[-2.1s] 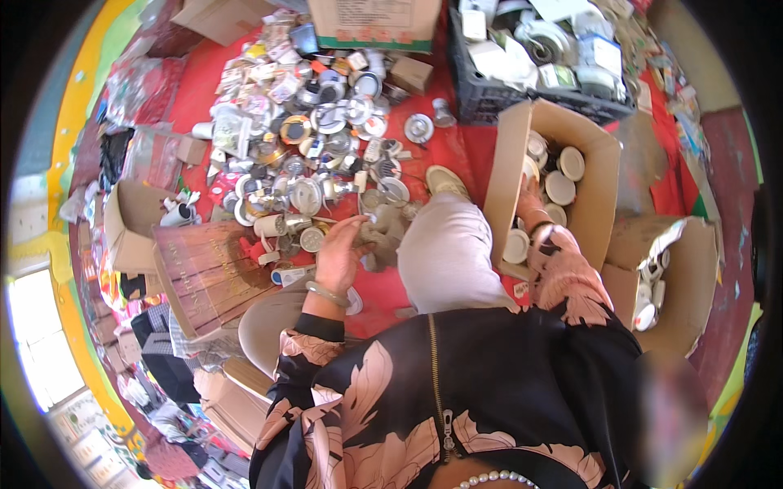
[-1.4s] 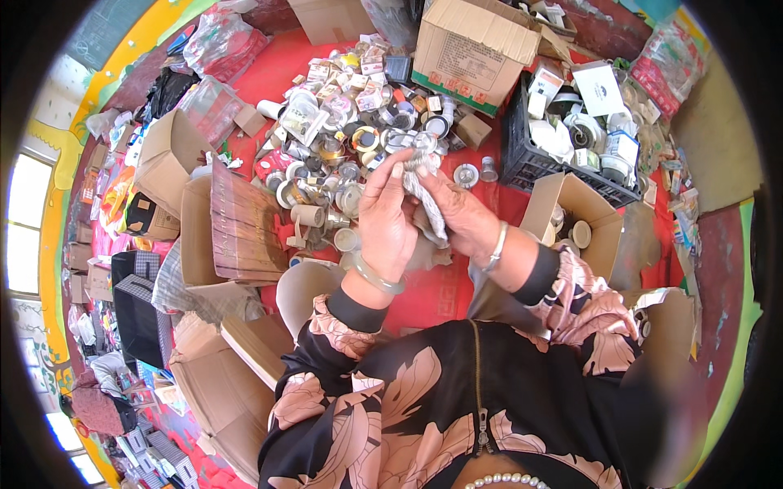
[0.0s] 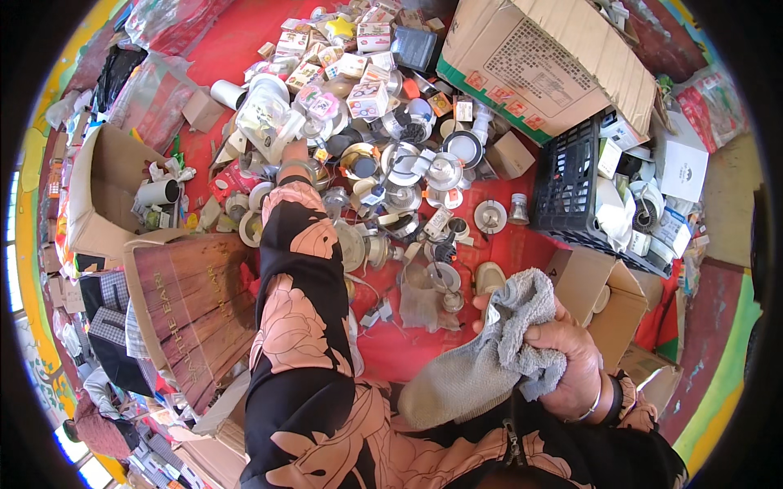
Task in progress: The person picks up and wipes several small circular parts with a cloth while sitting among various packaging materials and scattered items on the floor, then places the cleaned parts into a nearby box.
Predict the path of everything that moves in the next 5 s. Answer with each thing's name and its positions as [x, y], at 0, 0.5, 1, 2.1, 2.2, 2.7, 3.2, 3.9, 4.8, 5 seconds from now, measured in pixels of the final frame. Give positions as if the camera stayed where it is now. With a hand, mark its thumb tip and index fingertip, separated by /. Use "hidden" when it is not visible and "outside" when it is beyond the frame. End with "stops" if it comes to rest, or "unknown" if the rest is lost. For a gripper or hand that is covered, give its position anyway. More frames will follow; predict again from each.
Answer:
gray knitted cloth: [495, 348] [486, 370] [486, 399] [492, 344] [493, 348] [500, 420] [538, 341] [510, 407] [437, 400] [407, 382]
white downlight with orange spring clips: hidden hidden hidden [331, 118] [338, 124] [359, 184] [359, 237] [328, 387] [343, 381] [316, 342]
round silver-centered spotlight with white rim: [317, 127] [329, 146] [407, 219] [411, 254] stops
left hand: [308, 141]/[306, 144] [320, 155]/[321, 155] [398, 220]/[386, 221] [330, 131]/[328, 126] [339, 141]/[338, 136] [349, 201]/[350, 189] [336, 248]/[334, 235] [286, 408]/[302, 378] [286, 405]/[294, 357] [281, 367]/[295, 321]
right hand: [532, 336]/[510, 286] [521, 364]/[495, 312] [516, 391]/[492, 344] [522, 336]/[495, 287] [524, 342]/[496, 292] [533, 418]/[507, 363] [594, 313]/[568, 295] [548, 423]/[537, 359] [439, 410]/[415, 372] [403, 390]/[390, 357]

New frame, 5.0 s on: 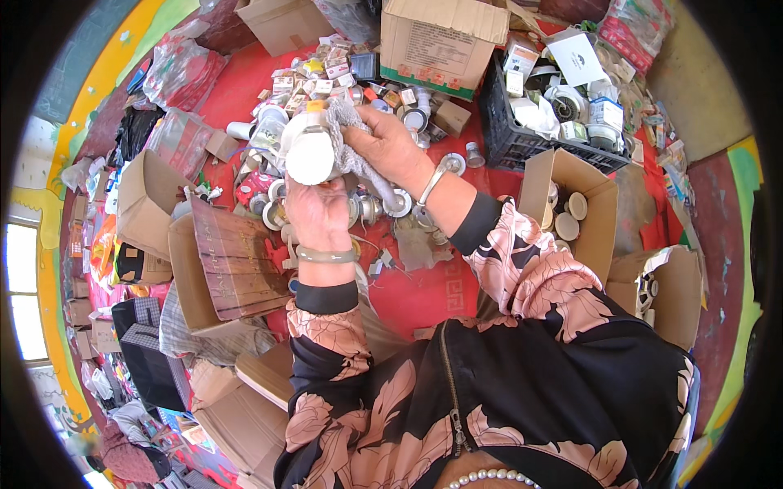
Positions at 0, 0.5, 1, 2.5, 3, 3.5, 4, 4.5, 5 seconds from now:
gray knitted cloth: [350, 142] [340, 163] [389, 159] [422, 119] [352, 156] [372, 156] [376, 187] [361, 177] [384, 150]
white downlight with orange spring clips: [310, 147] [304, 143] [335, 157] [293, 143] [309, 143] [321, 141] [316, 151] [313, 151] [341, 155]
left hand: [291, 157]/[300, 140] [289, 151]/[299, 133] [300, 154]/[311, 142] [277, 165]/[283, 144] [296, 160]/[292, 137] [298, 159]/[293, 134] [302, 161]/[308, 143] [296, 166]/[287, 147] [303, 162]/[310, 140]
right hand: [344, 134]/[339, 128] [342, 156]/[336, 138] [375, 132]/[365, 126] [424, 74]/[426, 69] [356, 131]/[351, 107] [360, 144]/[352, 136] [358, 132]/[342, 119] [353, 149]/[352, 133] [371, 131]/[359, 114]

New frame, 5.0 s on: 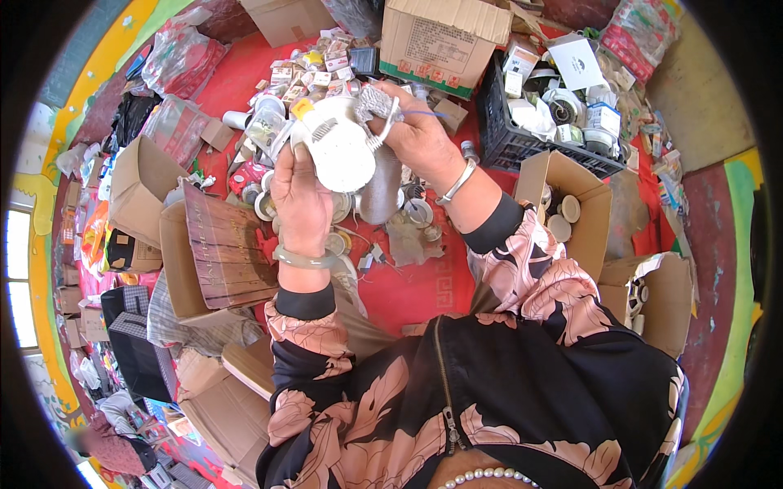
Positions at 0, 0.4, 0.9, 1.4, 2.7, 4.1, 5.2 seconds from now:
gray knitted cloth: [380, 141] [403, 182] [391, 184] [389, 179] [337, 169] [396, 171] [390, 150]
white downlight with orange spring clips: [336, 144] [362, 195] [348, 191] [328, 166] [299, 153] [355, 172] [340, 167]
left hand: [298, 150]/[306, 128] [332, 174]/[334, 175] [321, 171]/[326, 177] [295, 156]/[304, 147] [274, 163]/[281, 148] [322, 155]/[336, 150] [303, 155]/[316, 144]
right hand: [368, 121]/[356, 103] [381, 167]/[357, 151] [357, 159]/[343, 157] [366, 157]/[346, 139] [342, 159]/[329, 144] [373, 149]/[359, 137] [393, 86]/[369, 101]

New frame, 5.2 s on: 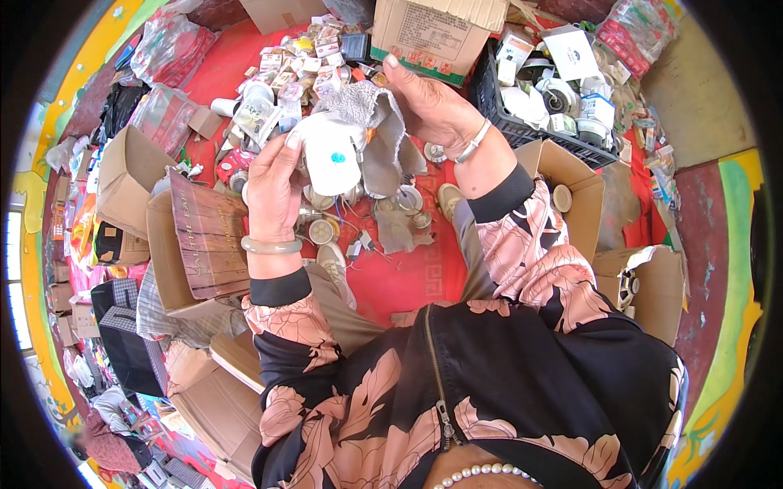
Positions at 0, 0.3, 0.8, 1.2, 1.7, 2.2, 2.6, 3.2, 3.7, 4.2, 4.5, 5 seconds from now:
gray knitted cloth: [379, 132] [385, 151] [385, 152] [382, 148] [384, 155] [388, 171] [370, 126] [405, 78] [330, 149] [415, 76] [337, 134] [345, 149]
white downlight with orange spring clips: [328, 150] [337, 162] [339, 163] [330, 155] [341, 158] [346, 162] [336, 116] [303, 132] [300, 142] [312, 129] [302, 131] [328, 137]
left hand: [290, 137]/[304, 127] [302, 144]/[312, 134] [308, 144]/[318, 137] [299, 140]/[309, 132] [312, 145]/[320, 138] [322, 150]/[325, 140] [303, 131]/[293, 111] [323, 159]/[287, 114] [284, 153]/[319, 123] [331, 149]/[297, 110] [336, 142]/[299, 104] [347, 153]/[315, 117]
right hand: [385, 66]/[359, 83] [364, 143]/[352, 139] [360, 142]/[360, 141] [365, 141]/[359, 138] [372, 142]/[362, 130] [373, 148]/[359, 135] [375, 114]/[372, 92] [439, 71]/[418, 47] [313, 145]/[305, 98] [442, 40]/[432, 36] [339, 149]/[326, 131] [344, 121]/[340, 108]

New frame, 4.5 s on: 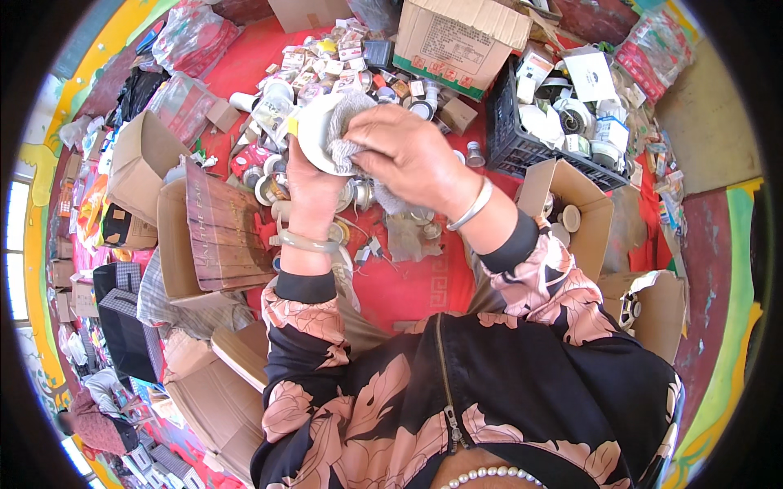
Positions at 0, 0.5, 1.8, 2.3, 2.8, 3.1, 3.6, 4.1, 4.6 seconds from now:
gray knitted cloth: [361, 141] [367, 155] [413, 145] [361, 181] [398, 188] [485, 110] [446, 115] [398, 102] [317, 121]
white downlight with orange spring clips: [325, 134] [350, 143] [350, 130] [336, 133] [328, 136] [289, 141] [284, 130] [258, 127] [250, 129]
left hand: [359, 148]/[324, 108] [368, 160]/[339, 122] [362, 155]/[334, 111] [355, 164]/[328, 120] [331, 160]/[307, 115] [263, 157]/[275, 121] [272, 152]/[281, 113] [238, 147]/[284, 109] [246, 152]/[286, 121]
right hand: [362, 155]/[351, 137] [368, 128]/[365, 115] [407, 74]/[403, 69] [342, 143]/[324, 130] [395, 161]/[373, 168] [488, 63]/[480, 52] [475, 53]/[464, 44] [429, 54]/[422, 43] [318, 174]/[304, 167]

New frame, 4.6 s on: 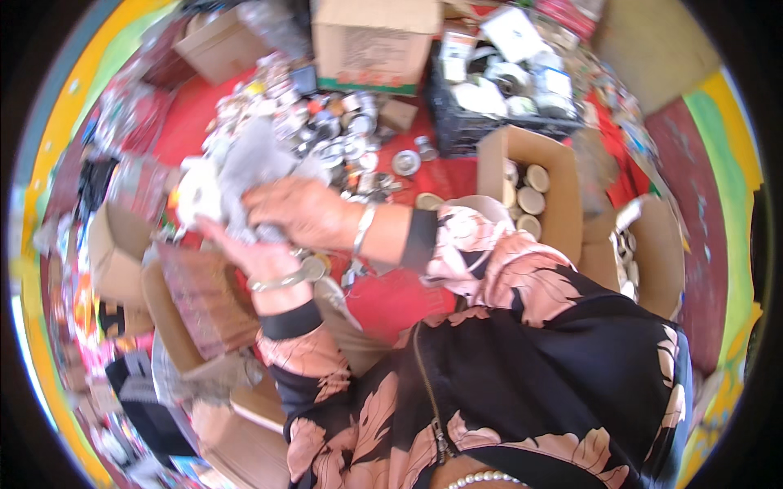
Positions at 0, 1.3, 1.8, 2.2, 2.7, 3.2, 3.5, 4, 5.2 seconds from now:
gray knitted cloth: [254, 171] [341, 228] [312, 234] hidden hidden hidden [317, 239] [317, 248] hidden
white downlight with orange spring clips: [199, 196] [315, 174] [278, 166] [272, 173] [265, 183] [265, 185] [276, 184] [274, 183] [254, 190]
white wrapping sheet: [481, 98] [495, 96] [322, 111] [240, 199] [259, 186] [261, 184] [275, 153] [273, 160] [254, 196]
left hand: [202, 219]/[230, 178] [344, 185]/[314, 147] [306, 185]/[272, 163] [241, 220]/[262, 174] [296, 200]/[274, 179] [295, 201]/[265, 178] [302, 200]/[268, 177] [299, 200]/[268, 173] [276, 207]/[256, 180]
right hand: [271, 221]/[255, 219] [512, 85]/[512, 87] [360, 77]/[349, 67] [276, 240]/[242, 198] [279, 225]/[270, 197] [277, 222]/[265, 189] [287, 189]/[277, 160] [280, 214]/[258, 171] [292, 239]/[259, 212]

